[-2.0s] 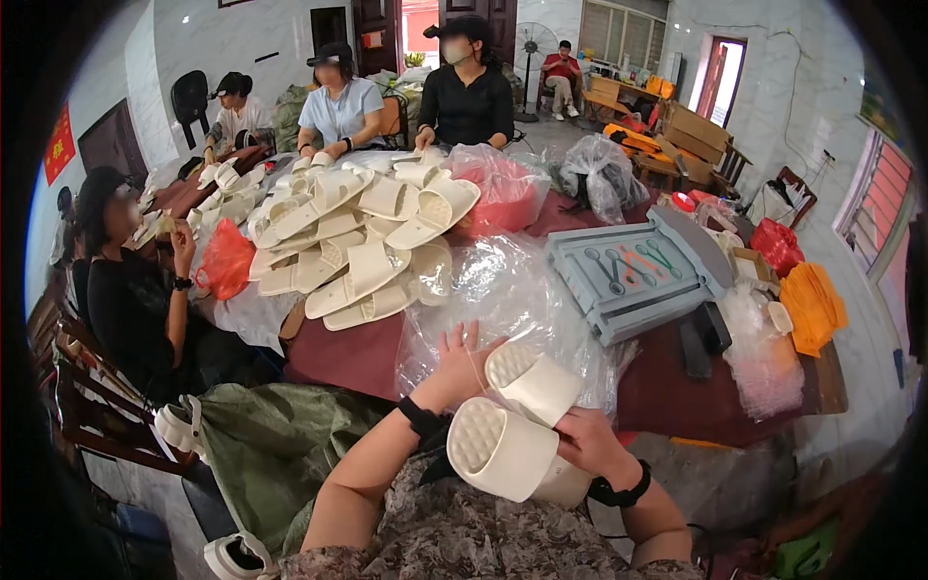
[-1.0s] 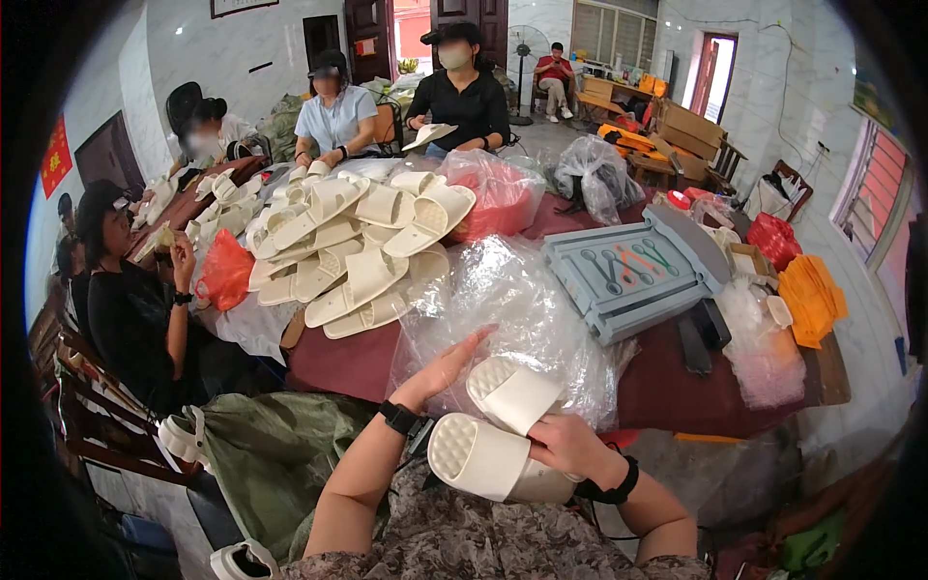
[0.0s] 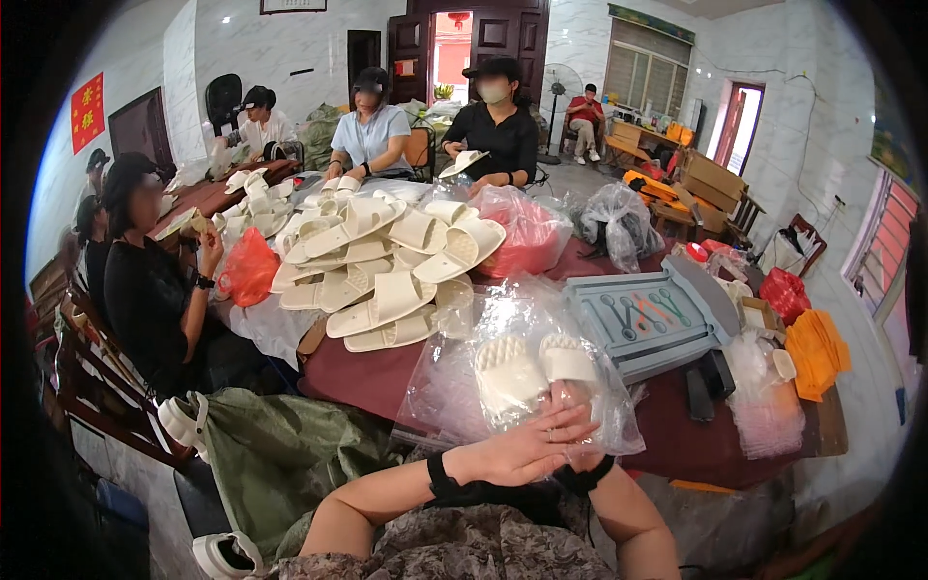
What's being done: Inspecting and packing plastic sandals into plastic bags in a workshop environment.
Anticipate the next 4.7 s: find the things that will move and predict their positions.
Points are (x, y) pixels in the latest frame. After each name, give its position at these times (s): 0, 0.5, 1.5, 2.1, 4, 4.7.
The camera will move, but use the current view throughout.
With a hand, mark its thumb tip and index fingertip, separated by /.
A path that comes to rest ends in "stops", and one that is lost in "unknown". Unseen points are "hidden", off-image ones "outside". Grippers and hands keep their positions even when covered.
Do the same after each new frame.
pair of cream sandals: (534, 384) (515, 361) (512, 362) (457, 353) hidden hidden
clear plastic bag: (515, 370) (510, 382) (506, 377) (451, 370) hidden hidden
green woven sack: (287, 458) (287, 458) (287, 458) (287, 458) (312, 452) (279, 452)
left hand: (563, 461)/(596, 444) (490, 457)/(499, 418) (482, 431)/(485, 400) (403, 414)/(414, 409) (254, 408)/(249, 396) (358, 409)/(325, 394)
right hand: (541, 390)/(546, 390) (525, 439)/(522, 413) (512, 424)/(516, 381) (533, 433)/(550, 402) (543, 426)/(558, 399) (544, 426)/(560, 399)

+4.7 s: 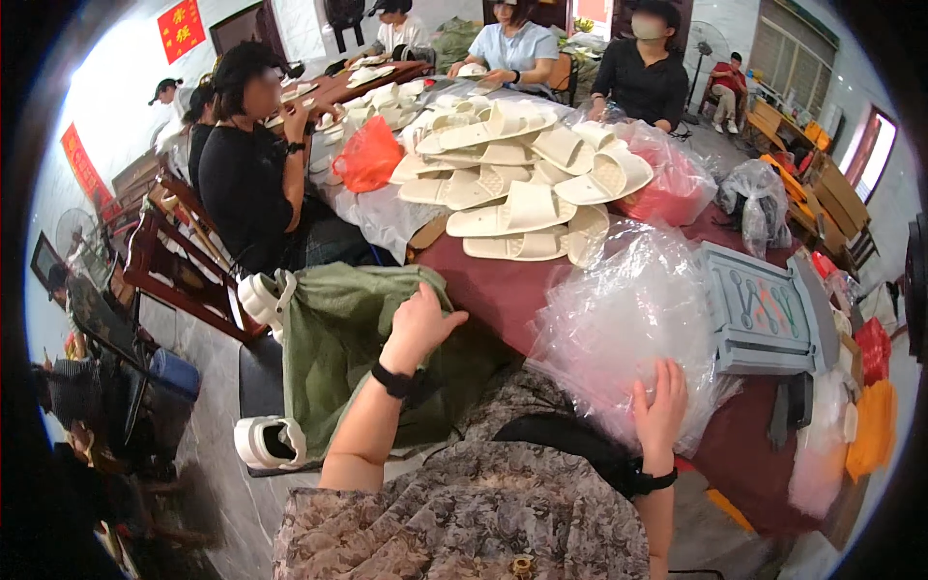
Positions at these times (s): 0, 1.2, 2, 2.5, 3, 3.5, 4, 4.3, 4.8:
cream slide sandal: hidden (598, 197) (617, 312) (623, 311) (623, 313) (633, 305) (634, 308) (640, 310) (624, 308)
cream slide sandal: hidden (624, 183) (682, 340) (678, 349) (682, 345) (684, 334) (687, 333) (689, 334) (678, 328)
left hand: (460, 316)/(428, 293) (600, 204)/(596, 176) (703, 376)/(692, 326) (599, 369)/(606, 327) (601, 379)/(603, 327) (628, 374)/(623, 331) (619, 381)/(627, 335) (621, 383)/(628, 335) (609, 381)/(613, 335)
right hand: (640, 386)/(664, 363) (633, 387)/(658, 366) (634, 394)/(656, 372) (651, 397)/(656, 371) (660, 389)/(665, 374) (671, 380)/(673, 386) (669, 385)/(683, 389) (664, 393)/(677, 386) (654, 356)/(688, 338)

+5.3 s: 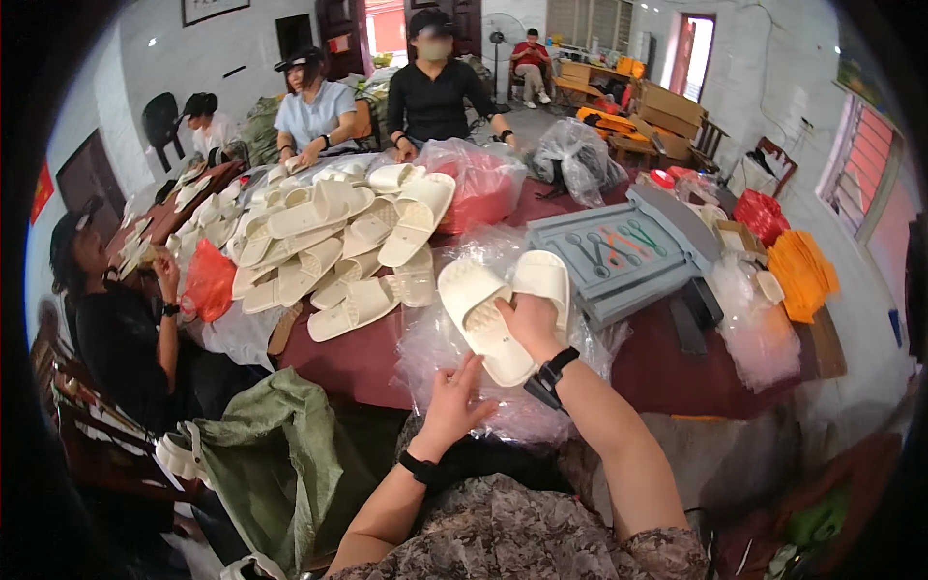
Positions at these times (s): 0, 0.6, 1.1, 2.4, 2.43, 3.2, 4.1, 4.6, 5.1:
cream slide sandal: (483, 319) (684, 283) (456, 331) (438, 372) (438, 370) (462, 360) stops
cream slide sandal: (541, 297) (716, 269) (498, 278) (463, 308) (467, 308) (484, 303) stops
stack of clear plastic bags: hidden hidden hidden (252, 217) (252, 217) (252, 217) (271, 209) (291, 191) (308, 210)
left hand: (492, 408)/(480, 359) (482, 406)/(468, 365) (482, 410)/(467, 376) (231, 297)/(246, 296) (231, 293)/(245, 290) (461, 363)/(440, 321) (242, 240)/(254, 239) (288, 227)/(284, 239) (279, 253)/(280, 255)
right hand: (495, 304)/(513, 304) (701, 282)/(702, 298) (490, 309)/(497, 301) (429, 341)/(425, 330) (429, 349)/(426, 338) (506, 357)/(511, 334) (511, 374)/(513, 345) stops

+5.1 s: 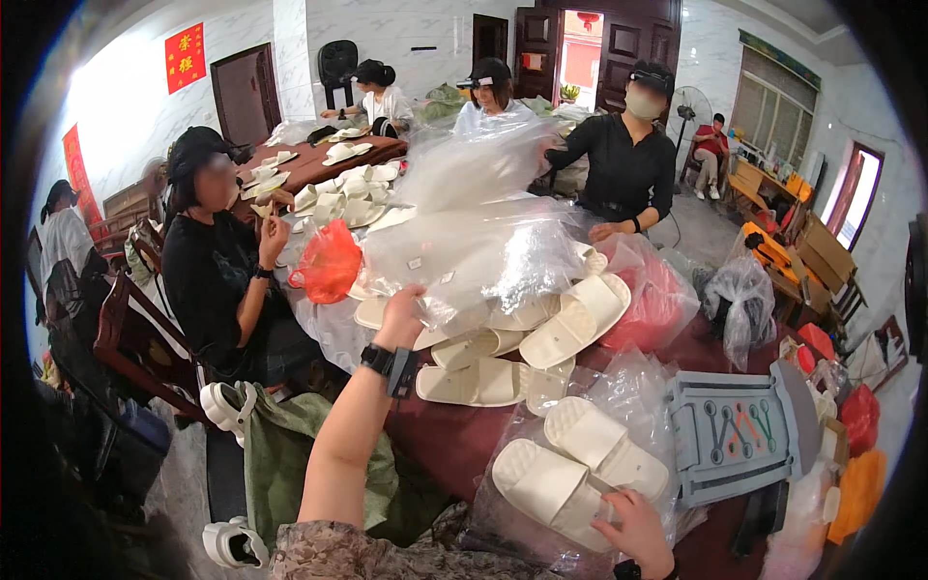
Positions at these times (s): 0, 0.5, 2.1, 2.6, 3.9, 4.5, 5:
stack of clear plastic bags: (471, 264) (473, 286) (443, 291) (454, 305) (672, 388) (630, 464) (668, 441)
left hand: (420, 285)/(420, 288) (416, 332)/(423, 323) (437, 364)/(431, 348) (451, 367)/(444, 344) (481, 241)/(511, 264) (520, 347)/(561, 370) (547, 400)/(577, 412)
right hand: (592, 525)/(607, 499) (617, 477)/(624, 443) (496, 278)/(489, 244) (407, 328)/(425, 292) (732, 472)/(719, 370) (704, 428)/(699, 422) (724, 444)/(714, 418)

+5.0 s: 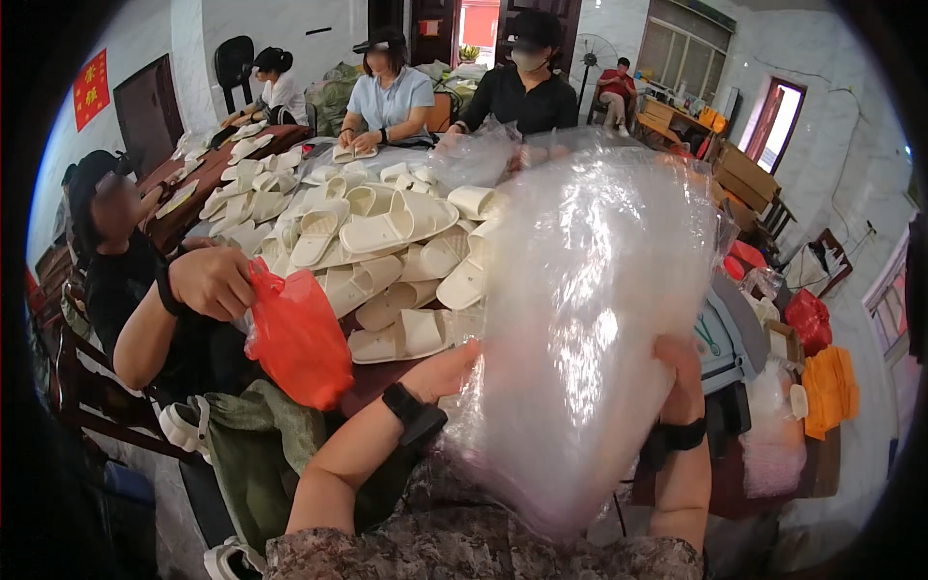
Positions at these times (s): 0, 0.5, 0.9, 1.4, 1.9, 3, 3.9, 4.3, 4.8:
cream slide sandal: (511, 430) (511, 430) (511, 430) (511, 430) (511, 430) (511, 430) (511, 430) (511, 430) (526, 448)
cream slide sandal: (549, 387) (549, 387) (549, 387) (549, 387) (549, 387) (549, 387) (549, 387) (515, 377) (532, 390)
stack of clear plastic bags: (587, 333) (527, 379) (511, 416) (501, 392) (552, 438) (565, 397) (501, 407) (399, 400) (406, 378)
small red plastic bag: (297, 336) (297, 336) (297, 336) (314, 348) (509, 310) (786, 429) stops
left hand: (474, 331)/(507, 340) (471, 379)/(481, 362) (469, 371)/(479, 361) (499, 360)/(496, 344) (429, 364)/(428, 346) (436, 387)/(447, 383) (379, 402)/(386, 386) (310, 403)/(312, 384) (301, 392)/(303, 379)
right hand: (658, 342)/(642, 321) (616, 355)/(622, 341) (423, 376)/(435, 279) (305, 338)/(320, 316) (509, 294)/(510, 276) (750, 405)/(768, 392) (519, 436)/(503, 405) (569, 394)/(577, 378) (516, 410)/(523, 406)

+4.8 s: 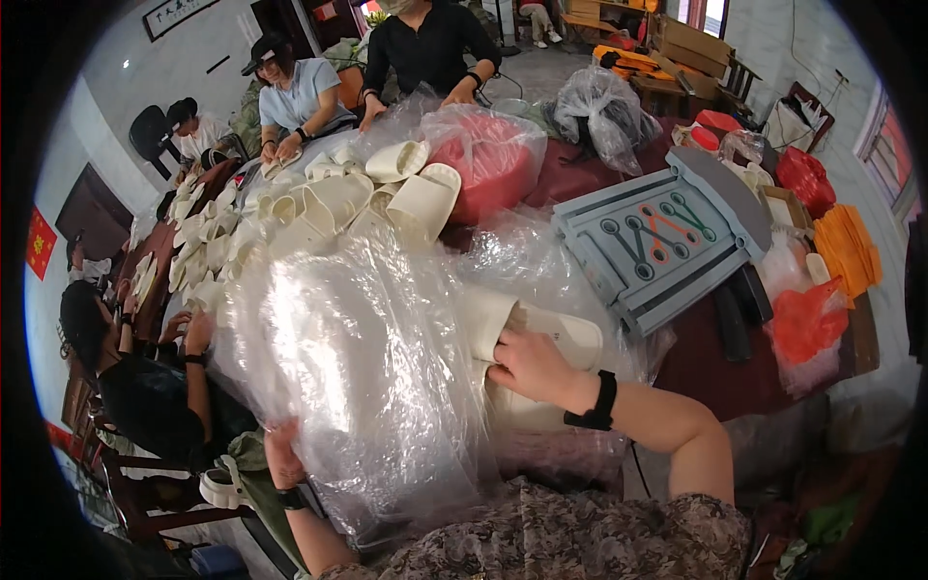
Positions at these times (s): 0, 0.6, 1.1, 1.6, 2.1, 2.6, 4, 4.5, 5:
cream slide sandal: (519, 406) (696, 300) (675, 273) (649, 253) (471, 314) (449, 336) (408, 362) stops
cream slide sandal: (525, 331) (748, 272) (725, 243) (712, 230) (508, 251) (518, 308) (480, 344) (472, 327) (472, 327)
stack of clear plastic bags: (362, 380) (541, 319) (532, 346) (532, 358) stops
left hand: (288, 424)/(288, 410) (413, 315)/(427, 300) (444, 337)/(423, 285) (497, 348)/(507, 313) (513, 365)/(500, 322) (465, 375)/(476, 338) (513, 330)/(495, 303) (611, 342)/(551, 284) (616, 341)/(556, 281)
right hand: (490, 373)/(499, 365) (728, 296)/(735, 294) (713, 260)/(719, 258) (714, 243)/(710, 218) (504, 277)/(508, 265) (521, 352)/(535, 305) (545, 364)/(554, 321) (663, 321)/(659, 314) (664, 305)/(654, 303)

